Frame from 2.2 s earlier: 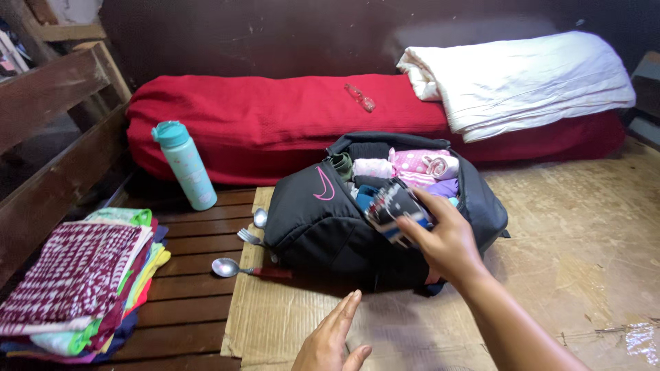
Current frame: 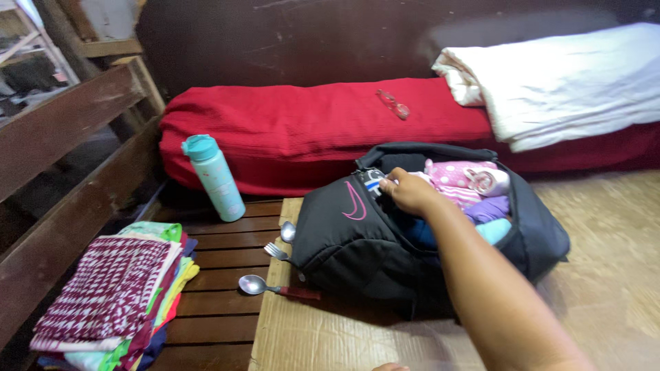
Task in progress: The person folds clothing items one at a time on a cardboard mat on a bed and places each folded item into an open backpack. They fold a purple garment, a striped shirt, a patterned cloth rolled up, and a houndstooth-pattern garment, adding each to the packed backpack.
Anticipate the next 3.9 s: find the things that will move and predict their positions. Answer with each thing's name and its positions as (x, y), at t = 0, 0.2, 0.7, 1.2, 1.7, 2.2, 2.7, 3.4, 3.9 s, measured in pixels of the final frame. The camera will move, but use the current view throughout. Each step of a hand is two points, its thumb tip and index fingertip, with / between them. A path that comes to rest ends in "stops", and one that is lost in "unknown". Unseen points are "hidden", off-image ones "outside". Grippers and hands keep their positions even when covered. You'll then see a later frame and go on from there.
maroon houndstooth garment: (103, 285) (103, 285) (103, 285) (103, 285) (103, 285) (103, 285) (97, 286) (137, 324) (340, 366)
left hand: outside/(405, 362) outside/(407, 366) outside/(401, 364) (284, 358)/(261, 301) (193, 353)/(156, 311) (103, 337)/(67, 316) (91, 335)/(86, 320) (132, 349)/(132, 330) outside
right hand: (378, 184)/(389, 177) (383, 195)/(386, 176) (386, 205)/(392, 178) (311, 265)/(326, 212) (241, 325)/(251, 264) (203, 370)/(207, 305) outside/(224, 325) outside/(253, 318) outside

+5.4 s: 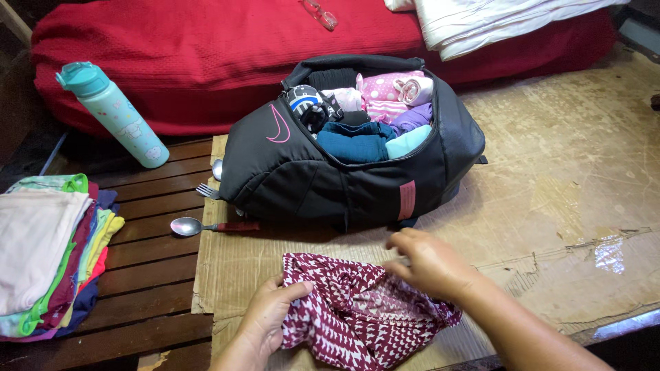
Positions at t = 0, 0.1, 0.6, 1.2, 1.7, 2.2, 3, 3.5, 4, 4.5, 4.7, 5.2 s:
maroon houndstooth garment: (361, 309) (360, 308) (354, 305) (356, 303) (367, 302) (363, 298) (313, 263) (317, 250) (355, 315) (366, 275) (351, 321) (355, 326)
left hand: (310, 281)/(306, 274) (309, 277)/(306, 269) (290, 276)/(297, 275) (284, 275)/(287, 265) (313, 284)/(327, 271) (310, 289)/(302, 288) (204, 265)/(177, 277) (196, 239)/(191, 229) (179, 268)/(165, 250) (162, 337)/(168, 332) outside outside/(253, 370)
right hand: (386, 270)/(387, 250) (362, 298)/(356, 257) (372, 257)/(367, 256) (406, 271)/(395, 243) (404, 252)/(387, 216) (393, 240)/(380, 234) (476, 214)/(479, 201) (466, 202)/(461, 189) (563, 200)/(565, 193) (577, 278)/(578, 253) (509, 342)/(496, 329) (454, 344)/(460, 342)

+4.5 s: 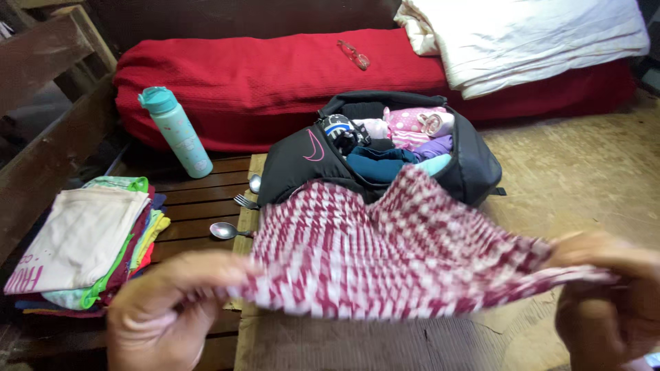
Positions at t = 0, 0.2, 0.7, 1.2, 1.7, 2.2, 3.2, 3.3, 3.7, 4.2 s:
maroon houndstooth garment: (387, 253) (370, 304) (371, 319) (369, 294) (371, 238) (393, 245) (382, 330) (382, 331) (379, 316) (379, 303)
left hand: (229, 291)/(236, 284) outside (273, 362)/(279, 355) (271, 272)/(272, 271) (256, 212)/(257, 201) (223, 200)/(224, 187) outside/(269, 369) (259, 354)/(269, 344) (291, 281)/(290, 279) (330, 280)/(326, 258)
right hand: (566, 280)/(566, 258) (511, 342)/(499, 330) (462, 348)/(468, 348) (452, 252)/(447, 254) (494, 194)/(481, 185) (570, 160)/(559, 154) (509, 351)/(497, 342) (493, 328)/(483, 322) (447, 272)/(453, 272) (419, 261)/(423, 249)

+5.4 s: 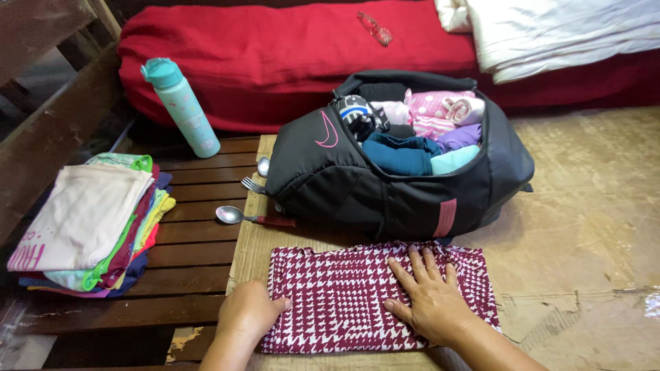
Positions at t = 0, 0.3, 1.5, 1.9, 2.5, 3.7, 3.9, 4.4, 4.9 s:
maroon houndstooth garment: (376, 299) (375, 297) (382, 298) (387, 298) (387, 298) (391, 303) (391, 305) (393, 308) (377, 304)
left hand: (288, 302)/(270, 306) (292, 301)/(275, 311) (296, 293)/(287, 262) (316, 293)/(310, 260) (322, 296)/(312, 260) (338, 287)/(317, 258) (314, 286)/(298, 270) (322, 306)/(301, 310) (320, 304)/(299, 304)
right hand: (386, 302)/(391, 255) (385, 300)/(390, 254) (387, 303)/(395, 257) (387, 303)/(394, 257) (386, 302)/(393, 257) (401, 293)/(408, 256) (454, 277)/(471, 262) (468, 295)/(488, 288) (428, 293)/(433, 281)

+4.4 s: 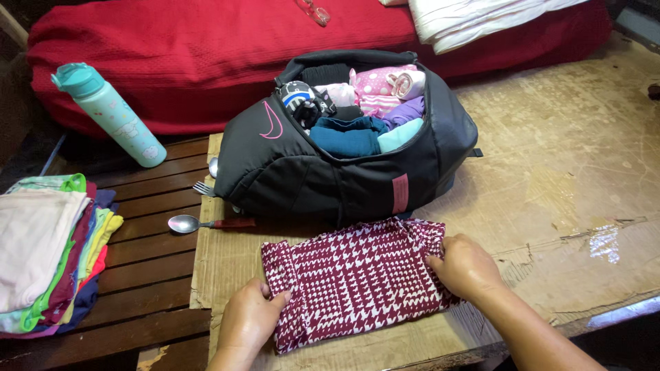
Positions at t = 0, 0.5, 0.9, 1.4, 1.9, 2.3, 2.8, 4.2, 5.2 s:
maroon houndstooth garment: (359, 282) (342, 281) (340, 278) (340, 280) (338, 279) (331, 278) (339, 276) (341, 274) (333, 285)
left hand: (289, 293)/(269, 301) (287, 291)/(266, 295) (287, 290)/(269, 296) (287, 291)/(268, 294) (283, 291)/(276, 292) (295, 285)/(289, 276) (304, 289)/(304, 269) (309, 280)/(287, 268) (317, 289)/(292, 276)
right hand: (428, 257)/(446, 248) (388, 262)/(392, 249) (395, 278)/(401, 273) (402, 268)/(407, 241) (395, 262)/(388, 245) (371, 271)/(359, 256) (374, 268)/(361, 255) (363, 262)/(383, 255) (353, 273)/(362, 257)

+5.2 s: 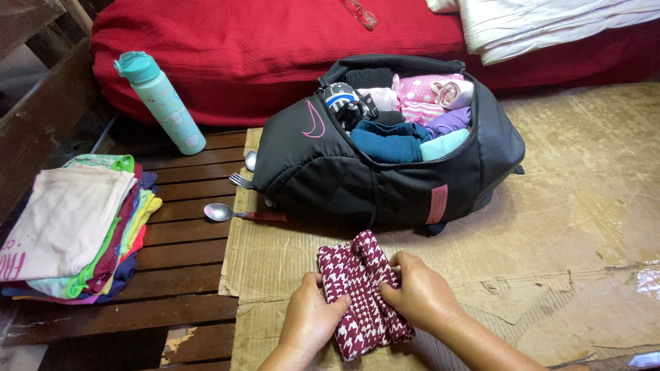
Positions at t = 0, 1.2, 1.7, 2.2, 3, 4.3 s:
maroon houndstooth garment: (363, 295) (349, 293) (356, 298) (354, 301) (365, 310) (380, 341)
left hand: (346, 297)/(321, 281) (356, 296)/(316, 258) (329, 298)/(323, 290) (305, 308)/(273, 270) (295, 289)/(289, 257) (284, 354)/(284, 343)
right hand: (384, 285)/(394, 269) (364, 307)/(360, 283) (387, 292)/(377, 263) (410, 272)/(415, 242) (439, 263)/(441, 224) (488, 324)/(474, 314)

